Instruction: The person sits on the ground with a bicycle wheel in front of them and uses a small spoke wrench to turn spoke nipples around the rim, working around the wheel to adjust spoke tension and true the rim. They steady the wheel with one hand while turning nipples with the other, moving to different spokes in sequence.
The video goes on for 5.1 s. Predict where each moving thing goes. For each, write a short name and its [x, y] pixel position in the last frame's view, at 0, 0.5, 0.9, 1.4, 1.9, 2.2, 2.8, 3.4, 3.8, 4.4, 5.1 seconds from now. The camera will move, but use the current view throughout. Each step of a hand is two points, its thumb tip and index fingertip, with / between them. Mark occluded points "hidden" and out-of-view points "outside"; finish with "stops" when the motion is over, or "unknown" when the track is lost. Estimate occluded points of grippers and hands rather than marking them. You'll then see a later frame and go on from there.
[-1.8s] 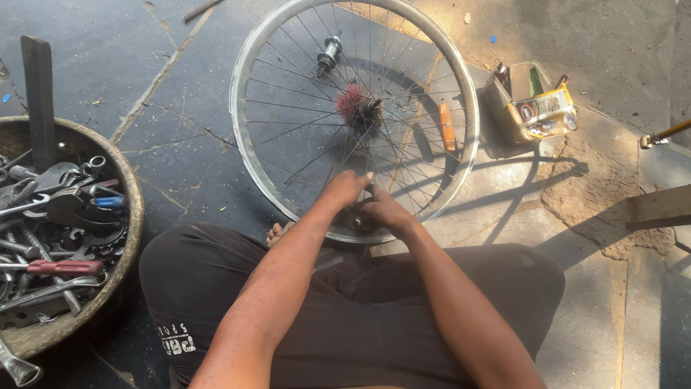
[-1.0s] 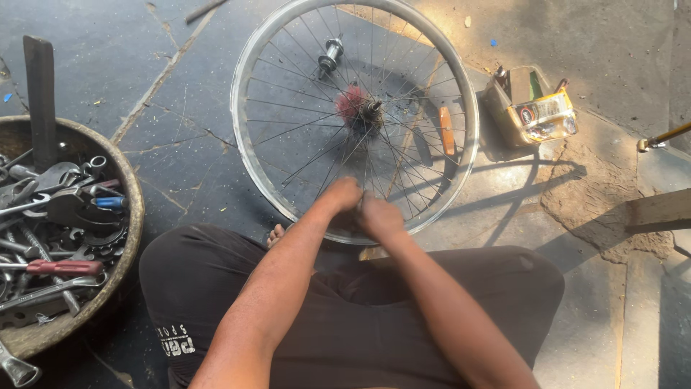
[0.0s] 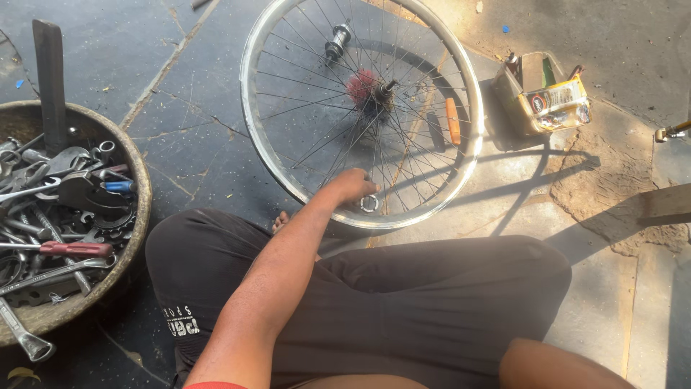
left hand: [380, 189]/[370, 187] [381, 188]/[371, 186] [377, 189]/[371, 188] [360, 199]/[371, 193] [379, 203]/[368, 204] [367, 204]/[369, 203] [377, 200]/[375, 207] [358, 199]/[358, 193] [373, 207]/[366, 208] [375, 203]/[372, 205] [359, 202]/[364, 197]

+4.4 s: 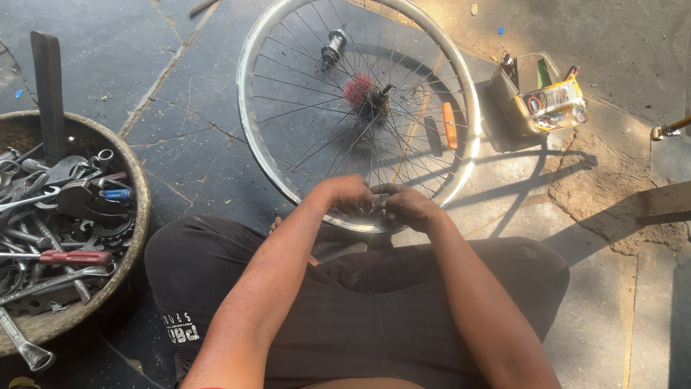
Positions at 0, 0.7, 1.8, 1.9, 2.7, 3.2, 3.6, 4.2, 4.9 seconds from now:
left hand: [374, 206]/[370, 209] [357, 205]/[363, 201] [361, 207]/[370, 199] [362, 205]/[371, 196] [364, 211]/[373, 192] [366, 215]/[373, 195] [363, 205]/[368, 191] [366, 203]/[368, 206] [363, 208]/[363, 211]

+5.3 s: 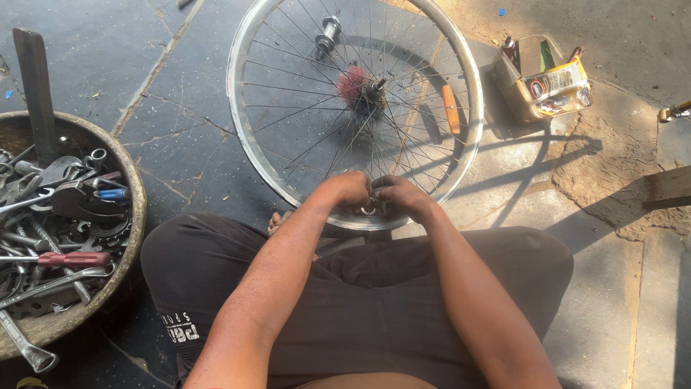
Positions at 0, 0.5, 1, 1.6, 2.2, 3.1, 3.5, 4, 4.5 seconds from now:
left hand: [366, 203]/[368, 203] [360, 205]/[362, 202] [371, 199]/[368, 198] [358, 210]/[358, 204] [365, 200]/[367, 205] [358, 211]/[359, 207] [361, 209]/[358, 211] [363, 207]/[361, 211] [370, 177]/[362, 151]

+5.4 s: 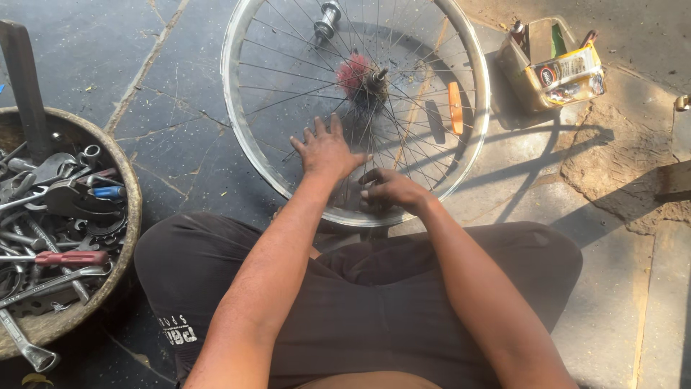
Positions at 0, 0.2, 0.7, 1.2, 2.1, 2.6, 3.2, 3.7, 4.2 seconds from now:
small ring-shaped spoke wrench: [367, 198] [366, 199] [369, 200] [363, 203] [382, 203] [377, 192] [376, 191] [368, 201] [365, 205]
left hand: [370, 157]/[331, 109] [368, 164]/[333, 113] [369, 167]/[340, 115] [358, 164]/[349, 133] [379, 171]/[350, 133] [380, 170]/[349, 146] [378, 172]/[350, 146] [366, 168]/[355, 150] [361, 165]/[355, 152]
right hand: [365, 196]/[362, 183] [365, 199]/[363, 184] [371, 196]/[365, 187] [359, 202]/[359, 187] [386, 198]/[388, 174] [379, 194]/[381, 192] [371, 189]/[374, 191] [367, 196]/[366, 197] [370, 202]/[361, 199]

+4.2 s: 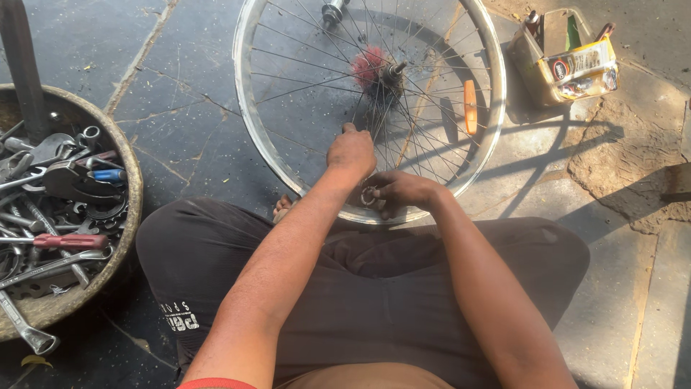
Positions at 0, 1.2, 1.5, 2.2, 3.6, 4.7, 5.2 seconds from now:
silver spoked bicycle wheel: [369, 86] [370, 88] [370, 88] [369, 88] [352, 83] [367, 86] [382, 91]
small ring-shaped spoke wrench: [369, 196] [362, 197] [364, 184] [366, 181] [359, 191] hidden hidden
right hand: [374, 194]/[365, 190] [363, 190]/[356, 177] [354, 194]/[367, 179] [353, 191]/[374, 190] [356, 192]/[354, 192] [353, 188]/[371, 175] [359, 194]/[368, 182]

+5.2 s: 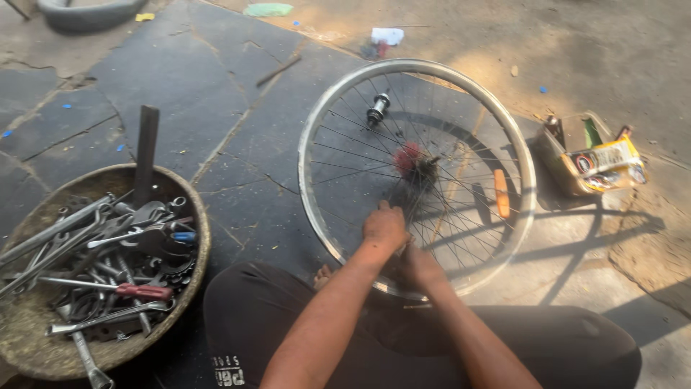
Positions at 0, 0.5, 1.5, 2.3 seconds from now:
right hand: [393, 268]/[402, 257] [394, 266]/[398, 266] [387, 262]/[405, 250] [386, 264]/[393, 268]

